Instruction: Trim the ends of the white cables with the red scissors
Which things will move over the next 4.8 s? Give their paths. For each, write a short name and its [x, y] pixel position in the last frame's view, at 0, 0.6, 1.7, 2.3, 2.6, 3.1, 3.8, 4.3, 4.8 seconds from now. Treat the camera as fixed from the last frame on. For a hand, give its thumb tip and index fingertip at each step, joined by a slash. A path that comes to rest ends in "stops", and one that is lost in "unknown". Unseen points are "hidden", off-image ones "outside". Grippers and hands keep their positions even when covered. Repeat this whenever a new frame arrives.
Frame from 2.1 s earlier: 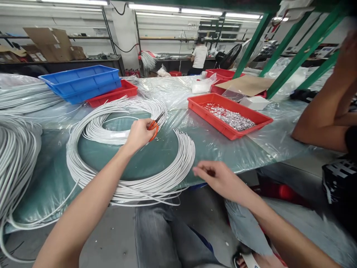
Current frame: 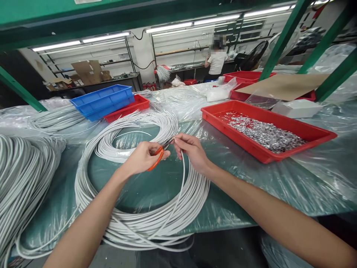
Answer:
red-handled scissors: [160, 154] [158, 154] [162, 156] [161, 155] [161, 155] [161, 155] [156, 145] [156, 146] [157, 149]
white cable: [184, 177] [184, 181] [187, 180] [187, 177] [187, 178] [186, 179] [185, 183] [187, 184] [188, 185]
left hand: [169, 157]/[154, 158] [168, 157]/[153, 159] [174, 158]/[160, 165] [174, 155]/[160, 161] [173, 156]/[157, 163] [173, 154]/[162, 161] [169, 149]/[165, 147] [168, 151]/[165, 149] [171, 151]/[168, 150]
right hand: [174, 138]/[173, 144] [172, 142]/[172, 148] [177, 141]/[180, 148] [173, 142]/[174, 151] [172, 144]/[177, 151] [173, 141]/[174, 148] [167, 145]/[168, 151] [167, 146]/[171, 157] [168, 149]/[172, 158]

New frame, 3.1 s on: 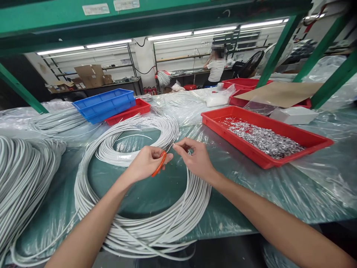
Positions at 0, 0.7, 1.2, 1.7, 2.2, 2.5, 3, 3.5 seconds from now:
red-handled scissors: [162, 159] [158, 149] [158, 150] [159, 153] [158, 152] [158, 151] [158, 151] [155, 150]
left hand: [175, 158]/[164, 165] [171, 153]/[167, 151] [170, 155]/[167, 153] [173, 155]/[169, 155] [172, 153]/[166, 155] [171, 155]/[166, 153] [164, 155]/[165, 156] [162, 152]/[159, 155]
right hand: [175, 145]/[176, 152] [169, 149]/[170, 156] [169, 151]/[173, 162] [170, 153]/[173, 162] [168, 153]/[173, 156] [168, 152]/[171, 157] [170, 147]/[169, 154] [170, 146]/[171, 151]

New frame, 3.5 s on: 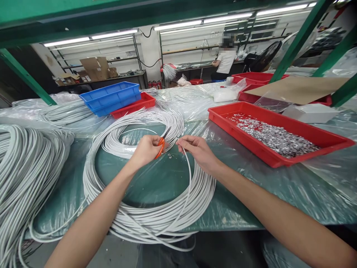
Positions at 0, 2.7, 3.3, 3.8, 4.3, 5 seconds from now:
red-handled scissors: [161, 144] [164, 143] [164, 145] [162, 141] [163, 148] [167, 154]
white cable: hidden [215, 190] [220, 205] [193, 188] [192, 179] [196, 182]
left hand: [168, 146]/[165, 149] [164, 145]/[160, 149] [165, 147]/[161, 150] [161, 141]/[160, 145] [172, 148]/[164, 152] [177, 158]/[163, 160]
right hand: [177, 140]/[177, 145] [214, 170]/[220, 172] [223, 174]/[227, 167] [167, 145]/[170, 155] [180, 136]/[181, 146] [182, 141]/[183, 151]

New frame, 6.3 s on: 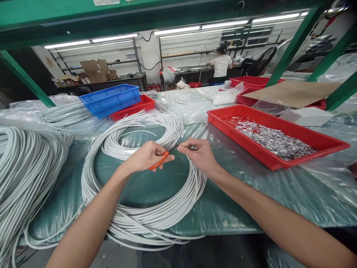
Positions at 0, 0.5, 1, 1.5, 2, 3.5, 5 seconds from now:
red-handled scissors: [163, 156] [164, 155] [164, 156] [164, 156] [163, 157] [169, 155] [165, 146]
left hand: [175, 160]/[161, 165] [175, 159]/[160, 162] [174, 161]/[160, 161] [175, 161]/[160, 163] [176, 160]/[159, 165] [179, 155]/[164, 161] [181, 147]/[174, 148]

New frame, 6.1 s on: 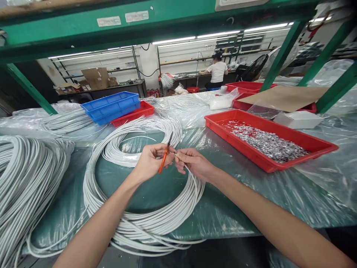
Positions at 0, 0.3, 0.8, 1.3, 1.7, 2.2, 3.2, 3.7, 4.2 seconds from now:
red-handled scissors: [165, 155] [165, 156] [166, 159] [162, 153] [160, 151] [159, 148] [162, 149] stops
white cable: [196, 189] [196, 190] [197, 190] [198, 191] [196, 183] [195, 181] [225, 237] [232, 244] [232, 244]
left hand: [180, 159]/[176, 155] [178, 160]/[176, 157] [181, 163]/[176, 161] [176, 155]/[172, 156] [170, 149]/[166, 156] [167, 146]/[163, 152] [169, 150]/[165, 154] stops
right hand: [176, 152]/[178, 164] [175, 153]/[181, 166] [177, 158]/[183, 168] [178, 155]/[185, 167] [178, 149]/[174, 150] [175, 151]/[172, 154] [256, 247]/outside unknown

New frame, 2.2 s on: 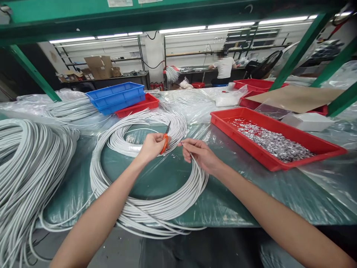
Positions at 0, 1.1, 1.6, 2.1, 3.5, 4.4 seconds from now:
red-handled scissors: [165, 140] [169, 141] [169, 141] [169, 143] [167, 140] [175, 152]
white cable: [200, 174] [225, 226] [232, 233] stops
white cable: hidden hidden hidden hidden [191, 177] [199, 176]
left hand: [174, 138]/[169, 145] [175, 143]/[171, 146] [175, 143]/[172, 146] [173, 143]/[173, 148] [173, 140]/[169, 146] [182, 153]/[167, 154]
right hand: [183, 144]/[179, 146] [256, 237]/[278, 263] unknown

